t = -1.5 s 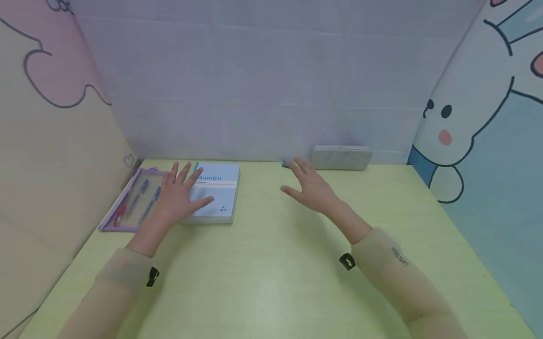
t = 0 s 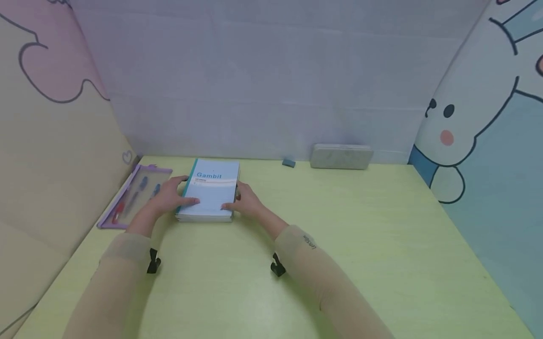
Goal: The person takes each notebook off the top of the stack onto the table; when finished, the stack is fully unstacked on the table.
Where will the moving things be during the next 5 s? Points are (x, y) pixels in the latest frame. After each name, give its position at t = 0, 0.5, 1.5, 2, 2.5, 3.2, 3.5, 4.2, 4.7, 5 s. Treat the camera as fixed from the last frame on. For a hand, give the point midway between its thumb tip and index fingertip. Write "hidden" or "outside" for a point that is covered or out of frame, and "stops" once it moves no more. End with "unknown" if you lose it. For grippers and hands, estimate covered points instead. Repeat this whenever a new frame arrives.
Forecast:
blue Gambit notebook: (210, 186) (216, 179) (262, 177) (267, 190) (265, 193) stops
left hand: (192, 188) (194, 179) (238, 177) (246, 195) (245, 200) (229, 190) (209, 184) (191, 188) stops
right hand: (221, 194) (237, 185) (280, 175) (283, 191) (280, 196) (275, 188) (259, 186) (230, 192) (227, 195) (228, 196)

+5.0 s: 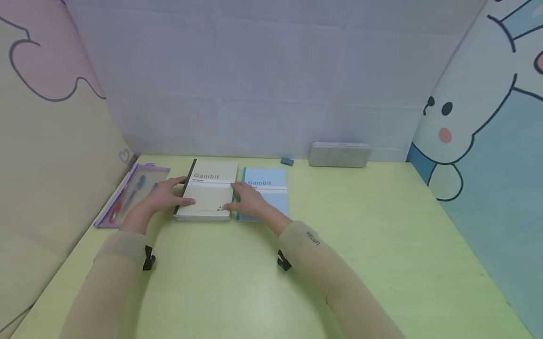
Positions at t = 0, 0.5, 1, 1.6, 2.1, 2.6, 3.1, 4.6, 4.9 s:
beige Gambit notebook: (209, 186) (211, 186) (227, 177) (248, 167) (279, 167) (308, 175) (319, 190) (318, 196) (318, 196)
left hand: (188, 189) (189, 181) (201, 172) (222, 166) (254, 165) (286, 173) (297, 189) (280, 178) (257, 172)
right hand: (226, 194) (230, 193) (246, 179) (269, 166) (301, 167) (326, 177) (332, 188) (321, 171) (307, 164)

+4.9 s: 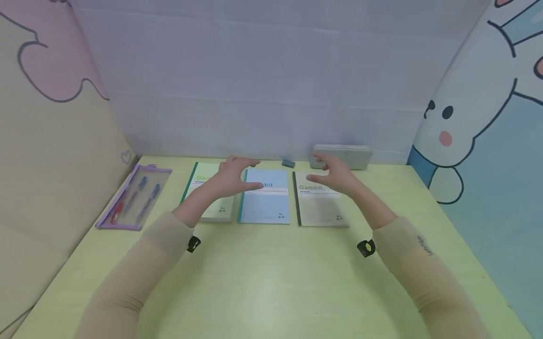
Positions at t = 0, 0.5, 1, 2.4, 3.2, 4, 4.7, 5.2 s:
green Gambit notebook: (210, 189) (210, 189) (210, 189) (212, 188) (223, 180) (256, 161) (310, 155) (348, 168)
left hand: (260, 174) (215, 167) (197, 178) (194, 187) (199, 181) (229, 162) (282, 154) (321, 165)
right hand: (309, 165) (271, 168) (241, 179) (226, 198) (238, 185) (274, 160) (329, 156) (366, 168)

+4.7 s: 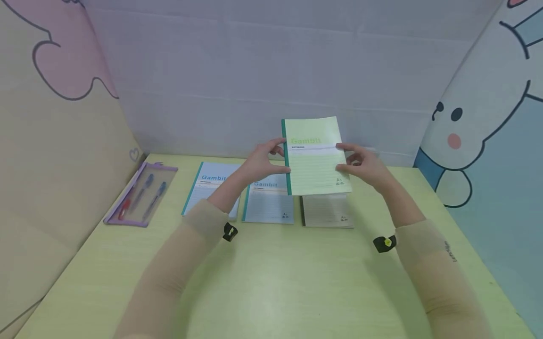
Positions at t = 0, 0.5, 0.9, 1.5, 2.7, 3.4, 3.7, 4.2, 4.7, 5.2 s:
green Gambit notebook: (316, 155) (353, 169) (373, 185) (380, 197) (376, 202) stops
left hand: (287, 154) (326, 166) (347, 183) (357, 198) (350, 185) (278, 165) (241, 167) (209, 175) (196, 184) (196, 188)
right hand: (335, 157) (372, 169) (389, 183) (395, 198) (379, 177) (339, 155) (303, 162) (253, 179) (233, 193) (231, 196)

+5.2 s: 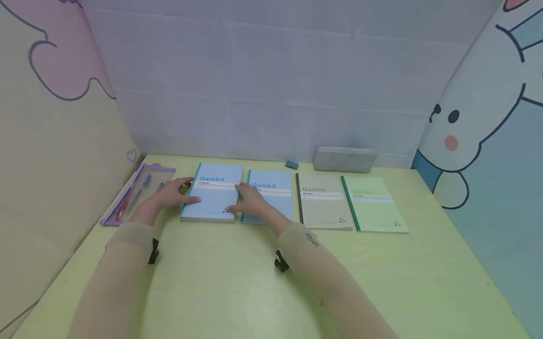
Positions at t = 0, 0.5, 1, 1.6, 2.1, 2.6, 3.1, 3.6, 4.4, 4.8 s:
blue Gambit notebook: (214, 190) (214, 191) (213, 188) (215, 179) (213, 188) (205, 227) (198, 259) (193, 267) stops
left hand: (195, 188) (195, 189) (195, 182) (191, 169) (189, 179) (181, 212) (179, 239) (179, 247) (183, 207) (191, 189)
right hand: (229, 196) (229, 198) (232, 192) (237, 179) (238, 185) (231, 219) (225, 246) (222, 255) (234, 214) (238, 196)

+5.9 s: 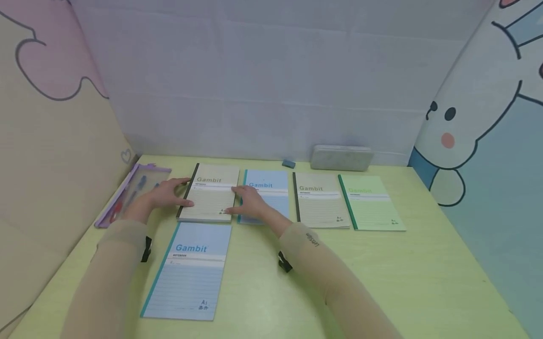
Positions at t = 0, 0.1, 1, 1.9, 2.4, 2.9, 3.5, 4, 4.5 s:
beige Gambit notebook: (210, 191) (210, 191) (219, 181) (237, 176) (250, 192) (259, 229) (264, 268) stops
left hand: (190, 191) (190, 191) (195, 178) (212, 171) (223, 187) (234, 220) (241, 256) (240, 258) (218, 212)
right hand: (227, 199) (227, 199) (238, 184) (259, 174) (273, 188) (283, 224) (287, 261) (283, 262) (272, 222)

